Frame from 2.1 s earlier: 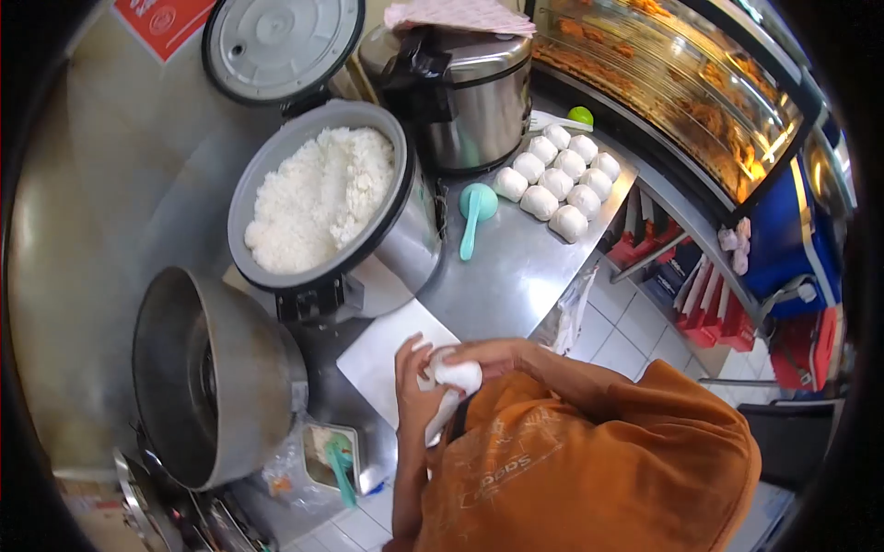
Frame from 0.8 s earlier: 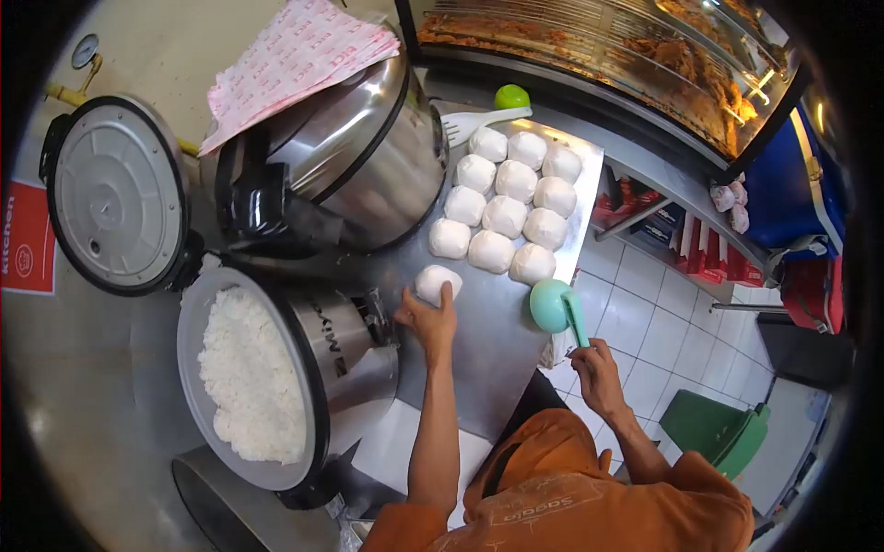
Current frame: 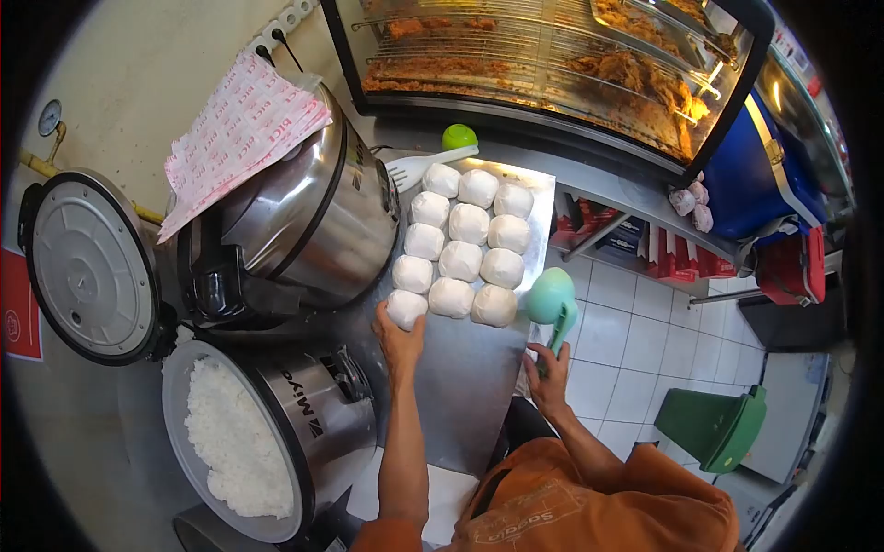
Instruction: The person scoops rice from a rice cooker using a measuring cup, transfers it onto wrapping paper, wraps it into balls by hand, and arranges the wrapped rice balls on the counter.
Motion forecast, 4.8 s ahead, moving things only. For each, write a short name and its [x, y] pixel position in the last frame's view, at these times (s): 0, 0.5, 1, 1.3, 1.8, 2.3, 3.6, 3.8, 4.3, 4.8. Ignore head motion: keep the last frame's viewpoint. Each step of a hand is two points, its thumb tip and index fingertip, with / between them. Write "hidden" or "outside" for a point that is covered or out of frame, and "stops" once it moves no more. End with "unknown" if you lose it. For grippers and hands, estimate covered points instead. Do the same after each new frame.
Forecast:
teal measuring cup: [554, 301] [519, 262] [525, 256] [544, 257] [529, 251] [551, 268] [587, 339] [585, 348] [589, 350] [578, 312]
wrapped rice ball: [406, 309] [417, 304] [412, 302] [412, 302] [412, 302] [416, 300] stops
left hand: [427, 320]/[382, 301] [445, 312]/[415, 273] [461, 314]/[449, 288] [473, 300]/[455, 284] [470, 300]/[455, 281] [430, 313]/[398, 309] [431, 243]/[415, 232] [436, 228]/[420, 214] [437, 190]/[420, 175] [465, 313]/[469, 313]
right hand: [524, 362]/[531, 346] [486, 323]/[496, 296] [496, 317]/[506, 289] [504, 317]/[518, 289] [503, 302]/[514, 277] [516, 320]/[531, 299] [581, 380]/[608, 351] [579, 393]/[603, 362] [583, 395]/[606, 366] [572, 345]/[566, 339]

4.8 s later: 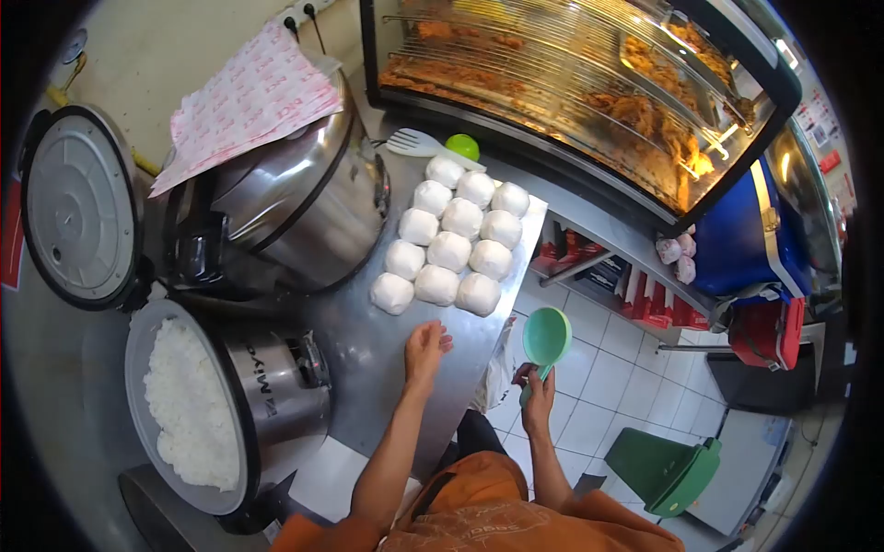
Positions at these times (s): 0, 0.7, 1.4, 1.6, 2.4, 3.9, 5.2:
teal measuring cup: [546, 339] [510, 336] [511, 313] [498, 296] [331, 374] [197, 510] [184, 547]
left hand: [436, 321]/[439, 321] [439, 298]/[425, 288] [422, 345]/[426, 335] [401, 384]/[409, 372] [361, 504]/[345, 498] [266, 514]/[263, 528] [299, 527]/[293, 530]
right hand: [535, 370]/[530, 363] [512, 361]/[508, 355] [502, 341]/[496, 335] [493, 320]/[487, 309] [381, 368]/[378, 370] [203, 474]/[197, 454] [197, 519]/[220, 522]

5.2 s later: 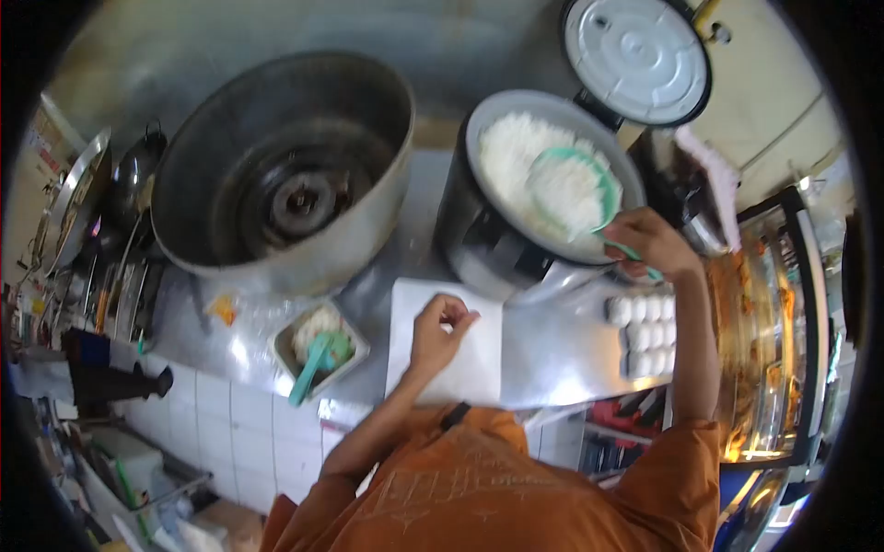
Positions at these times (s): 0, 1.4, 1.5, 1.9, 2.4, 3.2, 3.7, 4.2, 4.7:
teal measuring cup: [576, 195] [442, 341] [441, 343] [454, 343] [440, 339] [584, 317] stops
left hand: [476, 316]/[462, 310] [430, 387]/[410, 353] [430, 384]/[411, 350] [430, 386]/[410, 351] [433, 385]/[417, 356] [425, 378]/[422, 376] [426, 383]/[432, 365] [398, 364]/[398, 357] [432, 378]/[437, 363]
right hand: [606, 222]/[614, 250] [449, 359]/[446, 330] [448, 359]/[448, 329] [454, 355]/[469, 328] [432, 354]/[451, 326] [497, 376]/[505, 354] [483, 367]/[481, 361] [492, 366]/[491, 359] [501, 359]/[504, 351]

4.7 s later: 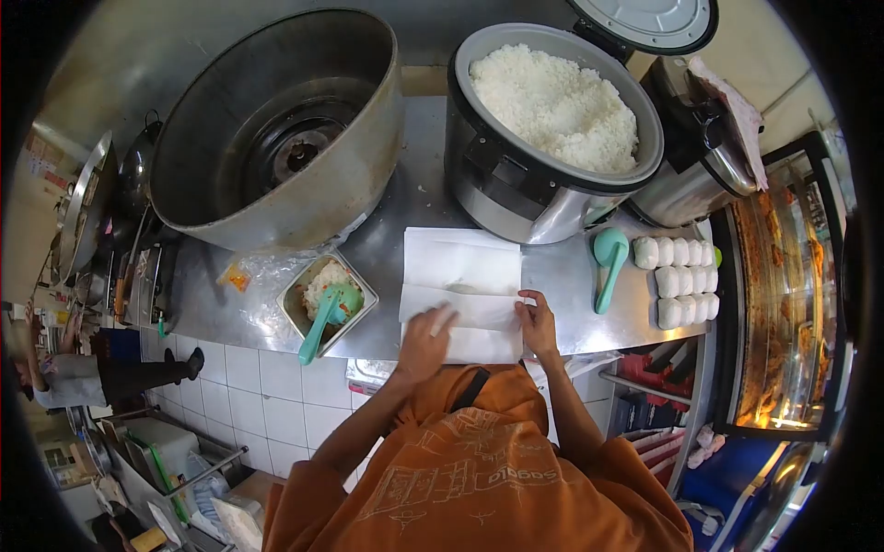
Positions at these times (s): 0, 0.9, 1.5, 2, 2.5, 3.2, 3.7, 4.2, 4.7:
white paper rice wrapper: [461, 290] [461, 286] [465, 297] [469, 308] [471, 318] [466, 300] [470, 302] [479, 326] [493, 316]
left hand: [445, 326]/[449, 309] [461, 326]/[467, 303] [468, 304]/[466, 271] [468, 320]/[470, 306] [471, 331]/[475, 300] [445, 305]/[447, 287] [457, 291]/[458, 278] [474, 371]/[481, 324] [475, 337]/[462, 276]
right hand: [519, 303]/[523, 295] [503, 282]/[514, 251] [488, 282]/[482, 281] [533, 301]/[531, 286] [504, 317]/[503, 301] [494, 308]/[498, 310] [496, 305]/[505, 299] [496, 333]/[488, 306] [497, 307]/[481, 296]

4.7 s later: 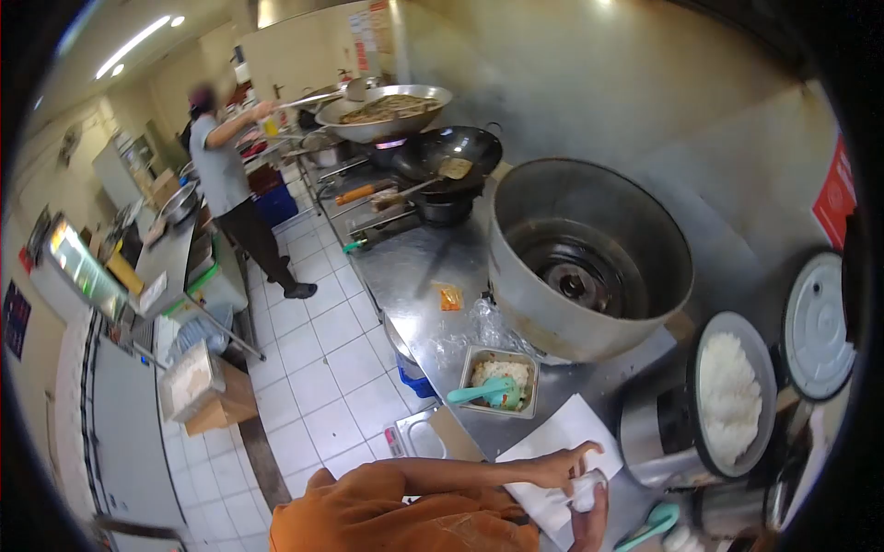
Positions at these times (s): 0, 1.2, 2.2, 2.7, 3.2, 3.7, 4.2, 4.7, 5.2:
teal measuring cup: [659, 520] [659, 520] [663, 513] [763, 495] [763, 379] [737, 376] [699, 396] [699, 406] [730, 395]
white paper rice wrapper: [586, 490] outside hidden hidden outside stops
left hand: [567, 492]/[600, 452] [541, 501]/[557, 493] [517, 492]/[522, 484] [476, 470]/[483, 467] [475, 458]/[479, 461] [556, 446]/[570, 438] [664, 450]/[677, 423] [665, 454]/[677, 416] [636, 450]/[659, 430]
right hand: [598, 486]/[591, 473] outside [644, 525]/[657, 530] [734, 522]/[752, 523] [776, 393]/[779, 395] [754, 385]/[756, 385] [718, 412]/[725, 413] [721, 418]/[728, 417] [749, 412]/[742, 427]

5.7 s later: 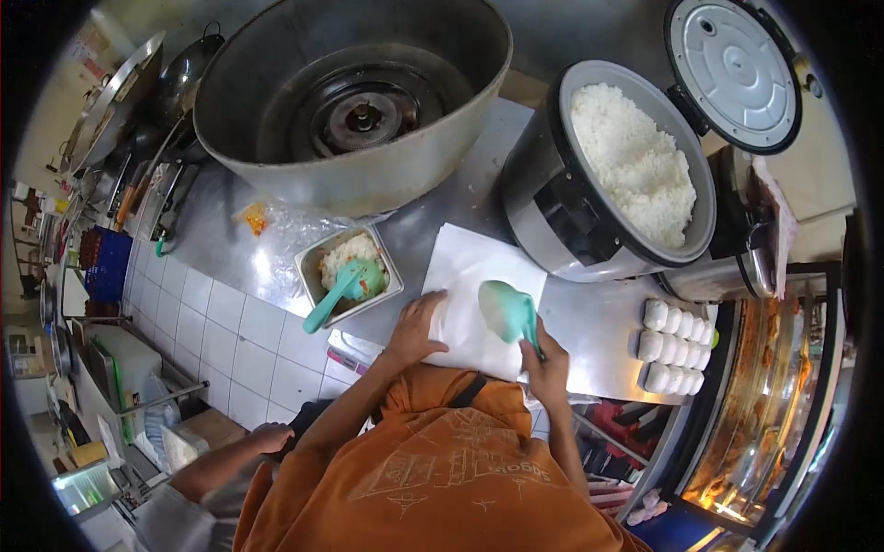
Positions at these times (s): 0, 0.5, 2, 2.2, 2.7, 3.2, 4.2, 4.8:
teal measuring cup: [510, 312] [474, 310] [633, 301] stops
white paper rice wrapper: [477, 301] [477, 301] [480, 300] [480, 302] [477, 298] [483, 303] [488, 305] [485, 325]
left hand: [444, 350]/[443, 295] [446, 350]/[442, 290] [443, 317]/[443, 317] [450, 327]/[452, 319] [429, 293]/[428, 284] [473, 341]/[489, 317] [491, 312]/[500, 291] [467, 340]/[484, 314]
right hand: [528, 343]/[525, 323] [477, 331]/[486, 303] [500, 354]/[505, 347] [510, 350]/[511, 335] [531, 317]/[531, 316] [531, 339]/[542, 323] [514, 299]/[510, 294] [507, 345]/[509, 331]

